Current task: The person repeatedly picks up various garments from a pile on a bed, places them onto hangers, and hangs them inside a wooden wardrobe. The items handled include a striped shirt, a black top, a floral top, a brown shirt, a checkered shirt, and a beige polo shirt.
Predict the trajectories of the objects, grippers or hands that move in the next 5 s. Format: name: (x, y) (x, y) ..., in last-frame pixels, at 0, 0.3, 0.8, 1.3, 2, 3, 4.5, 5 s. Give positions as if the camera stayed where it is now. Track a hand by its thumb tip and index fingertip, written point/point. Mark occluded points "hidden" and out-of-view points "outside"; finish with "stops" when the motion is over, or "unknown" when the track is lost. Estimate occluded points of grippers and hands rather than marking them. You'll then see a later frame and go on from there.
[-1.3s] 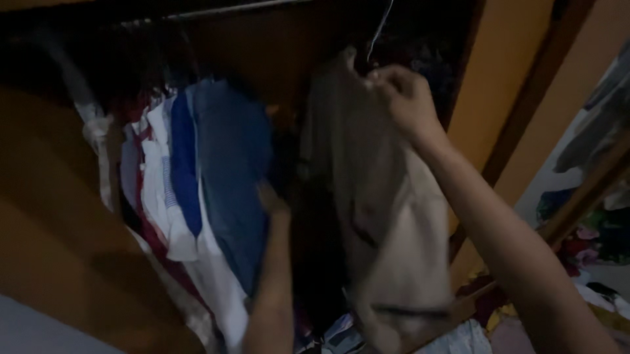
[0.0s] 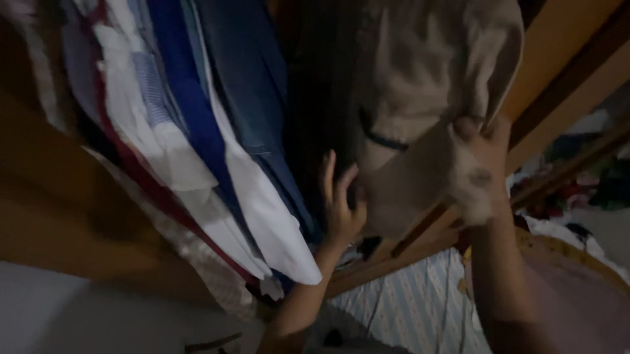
beige polo shirt on hanger: (418, 108) (428, 117) (426, 98) (388, 99) (336, 93) (373, 81) hidden hidden
left hand: (358, 185)/(349, 165) (369, 135)/(358, 124) (360, 86)/(346, 82) (353, 102)/(343, 98) (367, 118)/(361, 113) (377, 128)/(374, 125) (430, 344)/(430, 347) outside
right hand: (466, 135)/(467, 134) (520, 125)/(521, 107) (490, 160)/(489, 152) (447, 196)/(454, 162) (367, 157)/(357, 134) (400, 136)/(410, 95) outside outside

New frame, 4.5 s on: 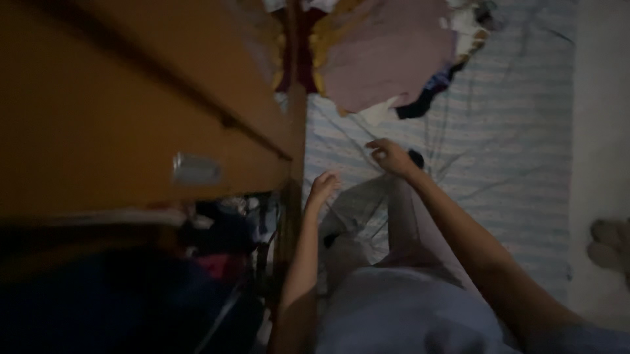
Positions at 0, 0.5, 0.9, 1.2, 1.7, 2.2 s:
mauve pink shirt: (386, 51) (386, 51) (386, 51) (395, 52) (401, 49) (380, 56)
left hand: (335, 173)/(339, 172) (374, 142)/(376, 145) (397, 127)/(397, 130) (402, 109)/(403, 111) (388, 108)/(389, 111) (395, 67)/(387, 62)
right hand: (374, 154)/(368, 147) (453, 122)/(448, 120) (451, 74)/(451, 75) (452, 64)/(454, 59) (457, 59)/(450, 61) (430, 73)/(425, 76)

